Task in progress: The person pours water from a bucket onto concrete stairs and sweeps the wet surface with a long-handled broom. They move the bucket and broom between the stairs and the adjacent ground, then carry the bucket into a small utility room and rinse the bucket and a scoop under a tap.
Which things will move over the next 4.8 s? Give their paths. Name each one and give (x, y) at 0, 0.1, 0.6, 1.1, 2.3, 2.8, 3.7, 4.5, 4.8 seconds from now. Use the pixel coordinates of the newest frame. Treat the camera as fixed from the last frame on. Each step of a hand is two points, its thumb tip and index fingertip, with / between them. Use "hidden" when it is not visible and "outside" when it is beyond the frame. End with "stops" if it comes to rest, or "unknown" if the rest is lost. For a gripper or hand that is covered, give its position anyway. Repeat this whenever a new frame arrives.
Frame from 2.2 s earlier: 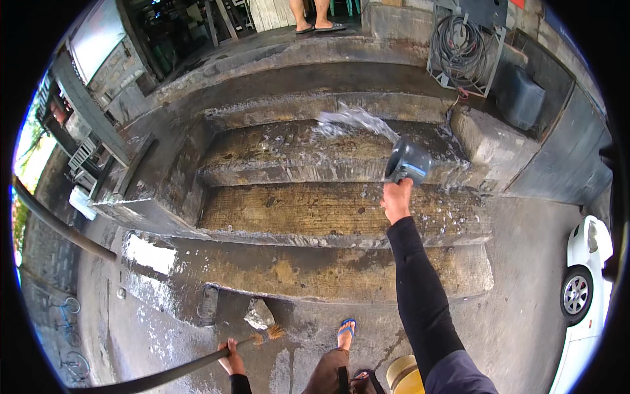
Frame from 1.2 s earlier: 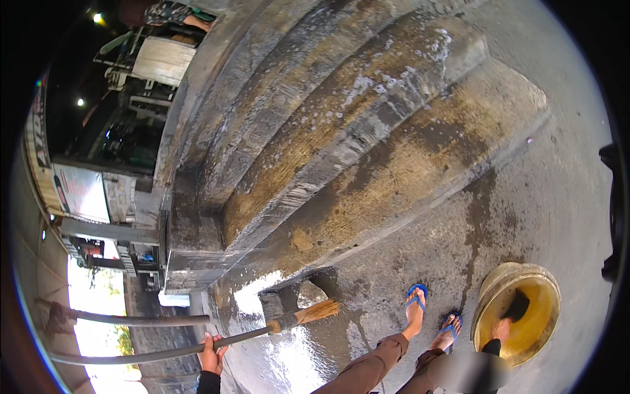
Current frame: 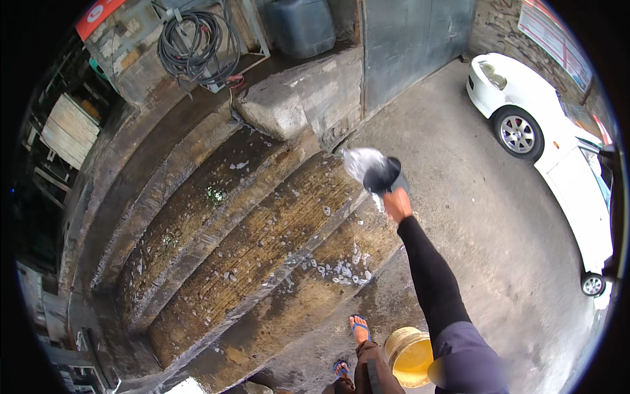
long-handled stick broom: outside (285, 392) (285, 382) outside outside outside outside outside outside
black plastic water scoop: (385, 177) (384, 158) (429, 202) (430, 150) (415, 345) (437, 329) outside (419, 344) (414, 345)
right hand: (385, 199)/(389, 206) (384, 175)/(385, 183) (426, 207)/(424, 210) (416, 158)/(415, 164) (407, 357)/(407, 359) (434, 364)/(433, 367) outside (419, 383)/(419, 385) outside

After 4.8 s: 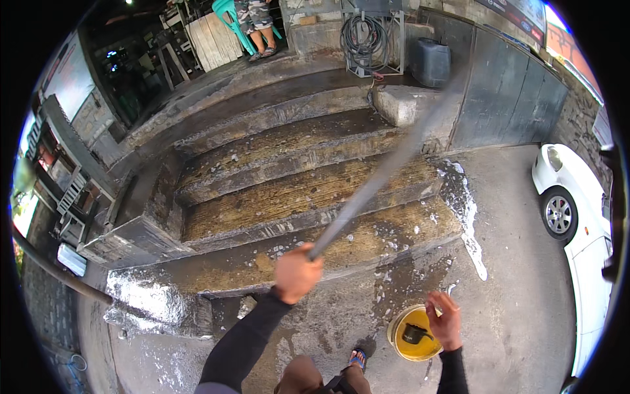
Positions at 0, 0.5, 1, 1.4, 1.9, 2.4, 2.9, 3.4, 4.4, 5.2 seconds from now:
long-handled stick broom: (320, 246) (366, 206) (344, 181) (324, 179) (239, 204) (273, 246) (389, 254) (405, 246) (247, 293) (344, 336)
left hand: (325, 255)/(314, 257) (390, 230)/(389, 226) (350, 196)/(351, 190) (331, 196)/(332, 194) (244, 213)/(245, 213) (272, 253)/(273, 252) (392, 269)/(391, 269) (405, 261)/(408, 259) (244, 289)/(244, 287) (345, 352)/(347, 351)
right hand: (429, 311)/(431, 299) (474, 331)/(480, 318) (378, 264)/(383, 250) (366, 275)/(372, 270) (277, 259)/(283, 251) (331, 295)/(331, 280) (375, 362)/(377, 362) (397, 338)/(400, 340) (286, 352)/(289, 341) outside

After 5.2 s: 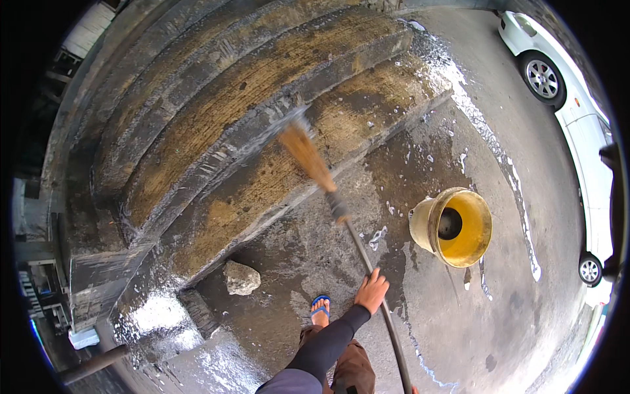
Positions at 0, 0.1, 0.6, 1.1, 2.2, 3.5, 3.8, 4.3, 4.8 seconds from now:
long-handled stick broom: (369, 268) (365, 268) (419, 244) (477, 181) (259, 341) (200, 380) outside (199, 392) (156, 379)
left hand: (382, 290)/(383, 287) (378, 288)/(378, 286) (430, 258)/(429, 257) (474, 189)/(475, 189) (273, 340)/(272, 338) (215, 384)/(213, 380) outside (205, 393)/(205, 391) (164, 374)/(164, 371)
right hand: outside/(406, 393) outside/(405, 392) (463, 364)/(463, 359) (502, 296)/(497, 294) outside/(331, 393) outside outside outside outside

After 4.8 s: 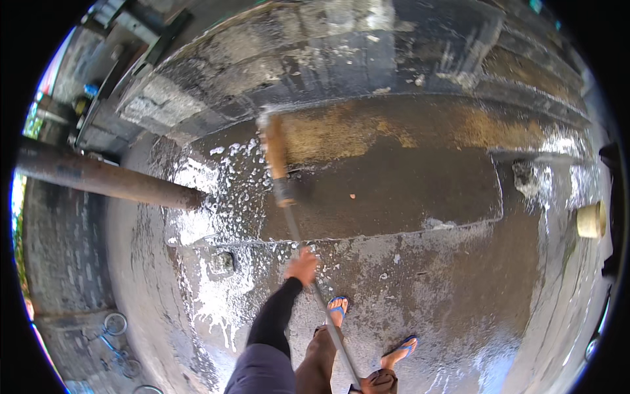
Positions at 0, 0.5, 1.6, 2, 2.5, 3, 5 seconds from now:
long-handled stick broom: (308, 271) (295, 265) (372, 347) (204, 347) (202, 331) (361, 315) hidden
left hand: (311, 269)/(317, 263) (301, 274)/(303, 267) (379, 350)/(381, 347) (214, 350)/(216, 347) (214, 327)/(215, 324) (350, 335)/(354, 333) (524, 210)/(508, 184)
right hand: outside/(361, 381) outside outside outside outside outside (488, 383)/(484, 376)

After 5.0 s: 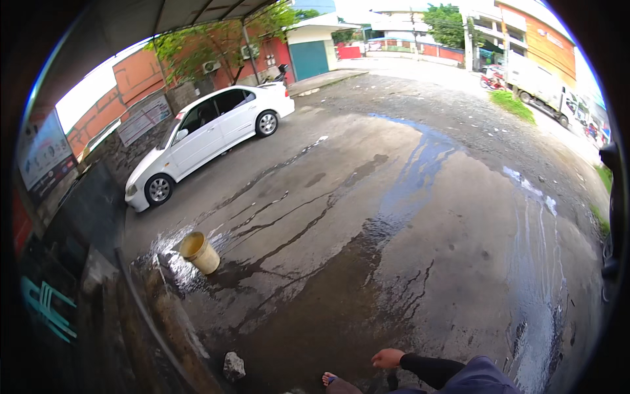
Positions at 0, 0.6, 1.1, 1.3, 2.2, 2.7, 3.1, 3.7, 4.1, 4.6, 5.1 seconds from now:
long-handled stick broom: (157, 335) (194, 295) (164, 300) (161, 315) (246, 224) (352, 199) (402, 231) (437, 273) (514, 315) (544, 373) outside
black plastic water scoop: hidden (200, 248) (200, 248) (200, 248) (198, 253) (214, 301) (243, 361) outside outside outside outside
yellow plastic bucket: (200, 253) (200, 253) (200, 253) (200, 253) (197, 256) (193, 299) (238, 366) outside outside hidden hidden
left hand: outside (220, 353)/(220, 363) (198, 318)/(200, 324) (192, 318)/(196, 322) (243, 244)/(254, 240) (348, 219)/(340, 218) (403, 251)/(393, 251) (452, 267)/(445, 271) (532, 306)/(520, 306) (563, 367)/(556, 360) unknown
right hand: (381, 366)/(379, 364) (334, 285)/(337, 285) (205, 228)/(207, 231) (208, 235)/(210, 238) (204, 247)/(203, 246) (180, 279)/(182, 280) (216, 362)/(218, 360) outside outside unknown

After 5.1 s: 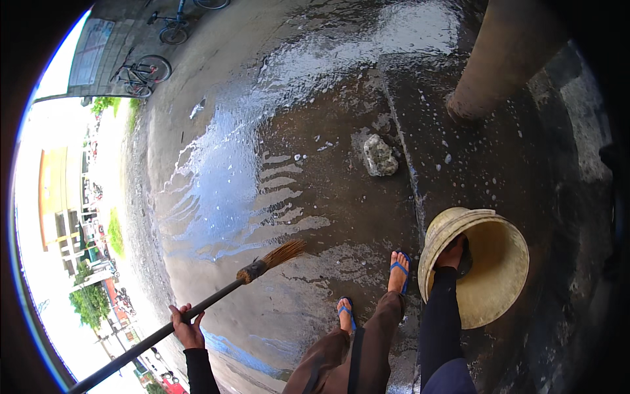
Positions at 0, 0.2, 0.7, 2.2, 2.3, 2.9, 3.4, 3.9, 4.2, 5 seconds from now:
long-handled stick broom: (187, 316) (184, 302) (173, 297) (129, 238) (128, 247) (142, 282) (311, 340) (317, 329) (306, 347) (273, 309)
black plastic water scoop: (461, 258) (456, 257) (452, 267) (251, 204) (198, 209) (488, 296) (395, 325) hidden hidden hidden
left hand: (168, 307)/(179, 308) (168, 292)/(179, 295) (162, 283)/(176, 287) (130, 228)/(142, 234) (125, 236)/(137, 242) (152, 284)/(160, 290) (349, 361)/(353, 357) (331, 344)/(334, 341) (317, 344)/(315, 341) (283, 309)/(283, 307)
right hand: (451, 241)/(440, 229) (432, 233)/(445, 221) (461, 253)/(468, 240) (269, 277)/(272, 262) (226, 284)/(220, 263) (483, 324)/(498, 314) outside (334, 389)/(344, 392) (320, 368)/(333, 369) (289, 333)/(302, 335)

